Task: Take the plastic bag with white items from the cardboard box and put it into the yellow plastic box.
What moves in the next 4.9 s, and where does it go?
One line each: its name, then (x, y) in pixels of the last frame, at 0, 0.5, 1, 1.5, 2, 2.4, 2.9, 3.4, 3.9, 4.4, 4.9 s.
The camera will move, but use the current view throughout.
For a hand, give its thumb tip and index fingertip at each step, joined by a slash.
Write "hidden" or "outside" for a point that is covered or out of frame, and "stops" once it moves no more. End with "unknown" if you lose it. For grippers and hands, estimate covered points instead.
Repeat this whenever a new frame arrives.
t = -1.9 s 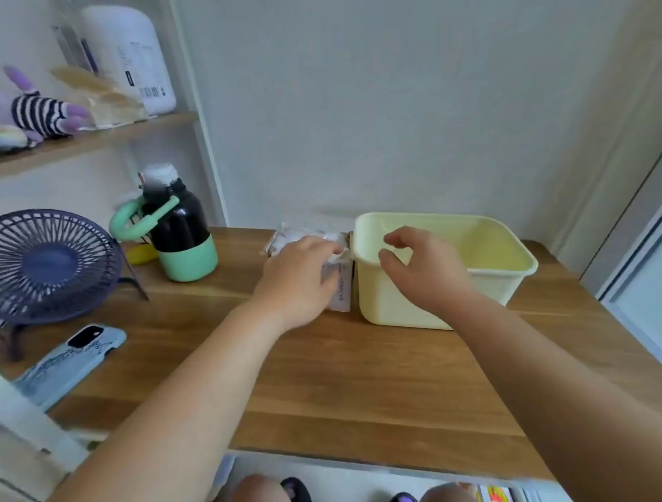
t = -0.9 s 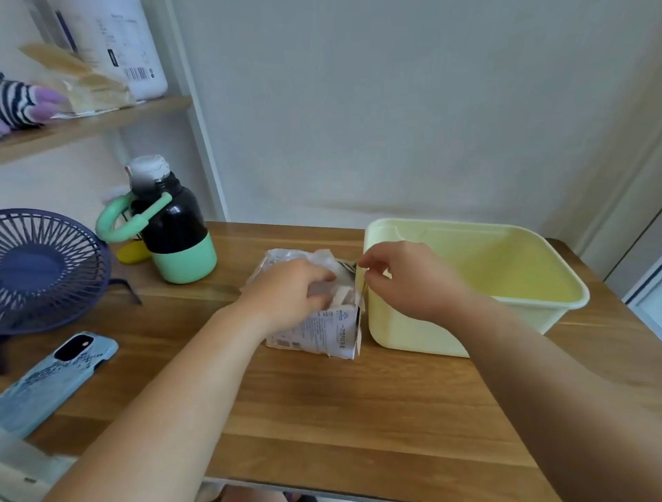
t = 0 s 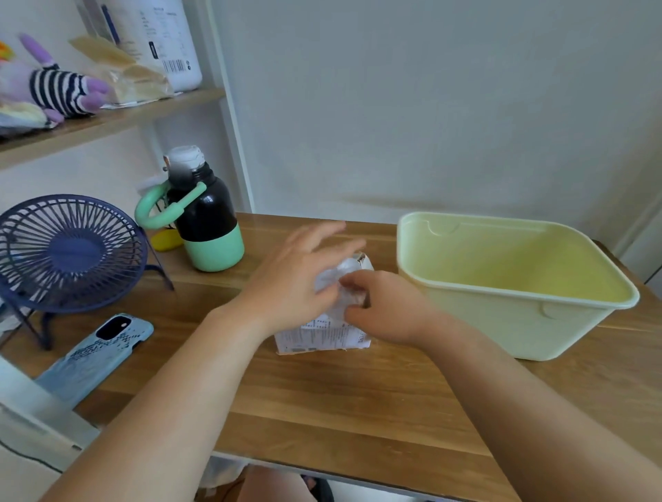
white cardboard box of plastic gloves: (323, 314) (321, 315) (316, 323) (317, 332) (320, 328) (333, 331) stops
clear plastic glove: hidden (324, 291) (319, 292) (331, 287) (357, 241) (407, 215) (437, 204) (452, 230) (484, 255) (454, 273) (454, 273)
left hand: (335, 280)/(360, 237) (297, 264)/(318, 259) (310, 261)/(314, 268) (329, 282)/(341, 267) (339, 294)/(321, 262) (404, 211)/(413, 211) (396, 190)/(406, 191) (391, 192)/(384, 189) (475, 286)/(460, 251) (477, 279)/(473, 266) (362, 245)/(370, 239)
right hand: (345, 303)/(333, 280) (356, 288)/(343, 270) (347, 298)/(340, 269) (350, 275)/(347, 292) (410, 197)/(400, 208) (450, 159)/(433, 181) (524, 186)/(532, 180) (528, 190)/(527, 207) (527, 237)/(545, 224) (515, 276)/(495, 261) (402, 227)/(387, 222)

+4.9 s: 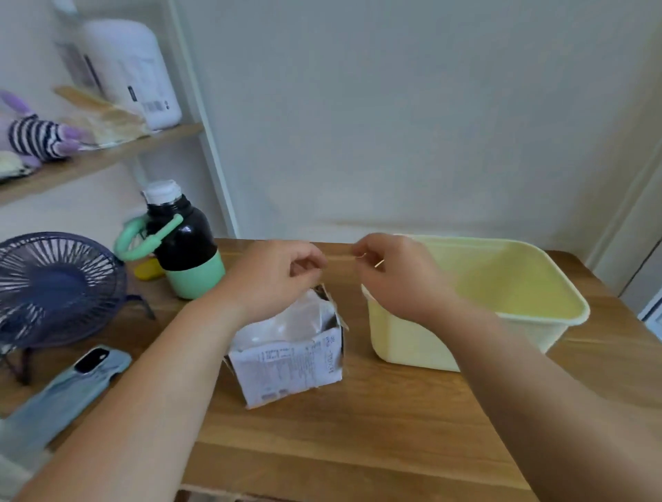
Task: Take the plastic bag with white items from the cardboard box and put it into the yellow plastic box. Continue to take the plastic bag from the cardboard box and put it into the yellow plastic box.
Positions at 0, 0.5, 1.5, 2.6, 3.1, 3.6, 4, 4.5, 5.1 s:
clear plastic glove: hidden (298, 318) (281, 318) (383, 235) (414, 233) (417, 268) (435, 278) (452, 289) (415, 288)
left hand: (321, 272)/(330, 265) (303, 309)/(308, 305) (290, 284)/(295, 282) (388, 257)/(323, 185) (366, 209)/(366, 217) (422, 219)/(372, 204) (411, 224)/(406, 192) (420, 297)/(429, 291) (389, 245)/(398, 244)
right hand: (357, 253)/(345, 249) (297, 311)/(300, 292) (287, 307)/(294, 309) (401, 181)/(396, 201) (467, 229)/(472, 219) (491, 230)/(494, 229) (502, 250)/(501, 243) (501, 269)/(473, 257) (482, 258)/(472, 266)

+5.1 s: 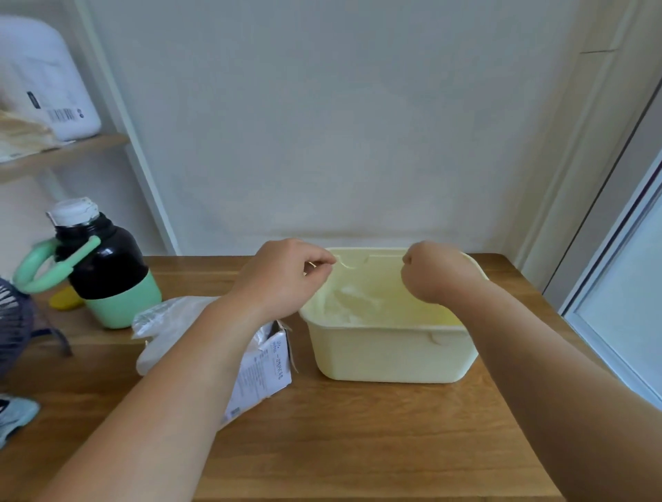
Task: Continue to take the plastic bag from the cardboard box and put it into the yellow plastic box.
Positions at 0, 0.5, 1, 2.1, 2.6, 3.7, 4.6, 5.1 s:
clear plastic glove: hidden hidden (225, 341) (218, 343) (215, 331) (238, 314) (355, 272) (373, 269)
left hand: (328, 262)/(338, 259) (242, 310)/(249, 290) (234, 353)/(230, 333) (229, 351)/(229, 329) (244, 344)/(231, 345) (252, 325)/(254, 324) (354, 284)/(326, 213) (362, 235)/(372, 246)
right hand: (419, 269)/(411, 277) (283, 281)/(274, 285) (245, 336)/(242, 313) (244, 311)/(240, 325) (249, 289)/(255, 282) (291, 300)/(278, 313) (373, 200)/(367, 227) (371, 255)/(400, 207)

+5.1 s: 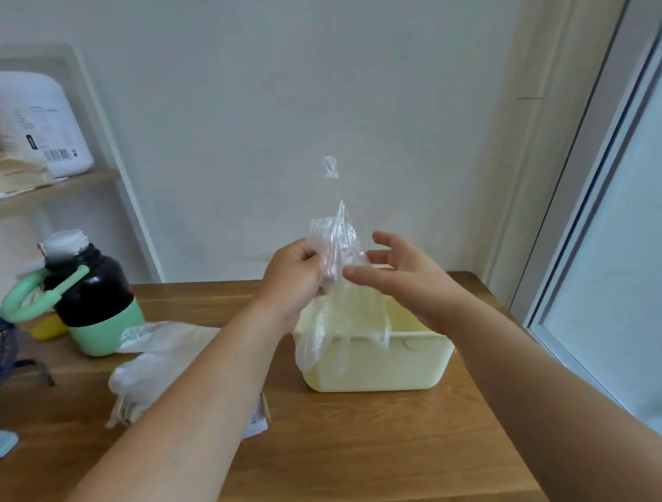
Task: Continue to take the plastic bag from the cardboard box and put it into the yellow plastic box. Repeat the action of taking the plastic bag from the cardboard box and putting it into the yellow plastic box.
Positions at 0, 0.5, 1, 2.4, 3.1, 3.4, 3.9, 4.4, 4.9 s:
clear plastic glove: (339, 285) (335, 287) (341, 298) hidden (301, 328) stops
clear plastic glove: hidden hidden hidden hidden (222, 349) (226, 365) (215, 364) (225, 366) (210, 363)
left hand: (333, 256)/(341, 265) (345, 249)/(347, 255) (323, 232)/(304, 199) (256, 274)/(268, 269) (229, 353)/(231, 343) (241, 372)/(235, 392) (217, 381)/(227, 366) (223, 343)/(230, 332) (200, 324)/(208, 328)
right hand: (337, 272)/(366, 230) (355, 256)/(345, 261) (407, 272)/(410, 274) (292, 286)/(291, 293) (248, 322)/(243, 326) (237, 369)/(223, 367) (230, 360)/(224, 365) (234, 352)/(233, 329) (229, 353)/(232, 356)

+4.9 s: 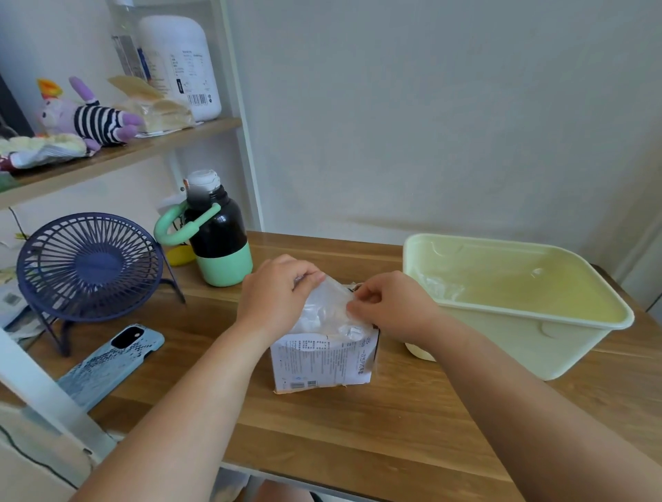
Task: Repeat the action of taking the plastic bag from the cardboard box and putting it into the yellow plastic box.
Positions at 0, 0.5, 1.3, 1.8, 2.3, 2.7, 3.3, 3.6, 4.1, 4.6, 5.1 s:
clear plastic glove: (329, 308) (334, 309) (394, 236) (445, 248) (448, 230) (452, 269) (488, 291) (482, 304) (445, 289) stops
left hand: (323, 270)/(327, 276) (339, 271)/(348, 271) (388, 262)/(363, 220) (424, 215)/(431, 217) (430, 199)/(428, 202) (436, 205)/(440, 181) (453, 304)/(462, 294) (447, 304)/(456, 285) (430, 227)/(435, 232) (330, 298)/(341, 278) (345, 280)/(340, 285)
right hand: (347, 302)/(349, 306) (340, 283)/(341, 289) (442, 207)/(436, 219) (480, 214)/(449, 230) (517, 222)/(532, 186) (524, 236)/(530, 219) (543, 289)/(526, 257) (535, 320)/(530, 305) (474, 243)/(469, 246) (345, 307)/(343, 290) (340, 300)/(349, 276)

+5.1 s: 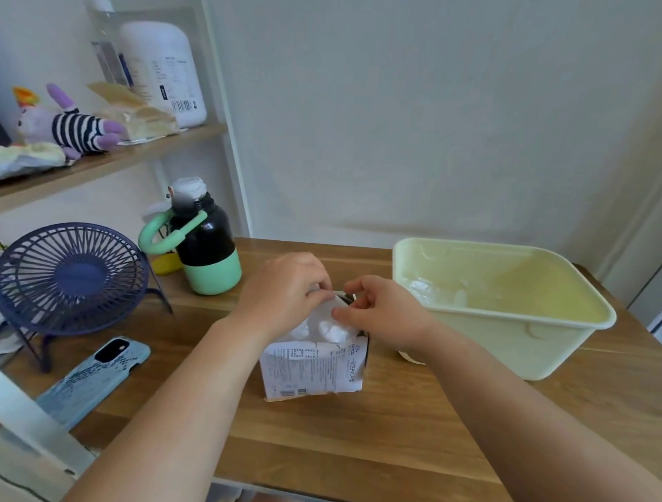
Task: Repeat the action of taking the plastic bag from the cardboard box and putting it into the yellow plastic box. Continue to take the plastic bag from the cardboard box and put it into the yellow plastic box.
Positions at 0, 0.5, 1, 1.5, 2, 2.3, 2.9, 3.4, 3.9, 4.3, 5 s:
clear plastic glove: (327, 319) (333, 328) (330, 325) (326, 323) (326, 328) (324, 325) (324, 319) (345, 283) (422, 244) (463, 232) (473, 277)
left hand: (334, 287)/(329, 291) (341, 298)/(343, 299) (328, 294)/(342, 288) (320, 275)/(324, 286) (324, 302)/(328, 307) (332, 283)/(334, 289) (326, 291)/(340, 273) (346, 304)/(326, 287) (432, 219)/(395, 214) (455, 223)/(469, 218) (470, 243)/(474, 231)
right hand: (330, 307)/(338, 282) (336, 325)/(340, 308) (347, 308)/(368, 324) (329, 312)/(324, 315) (334, 312)/(333, 311) (330, 327)/(328, 313) (334, 294)/(333, 305) (381, 244)/(373, 254) (469, 203)/(461, 214) (489, 224)/(470, 224) (521, 265)/(527, 259)

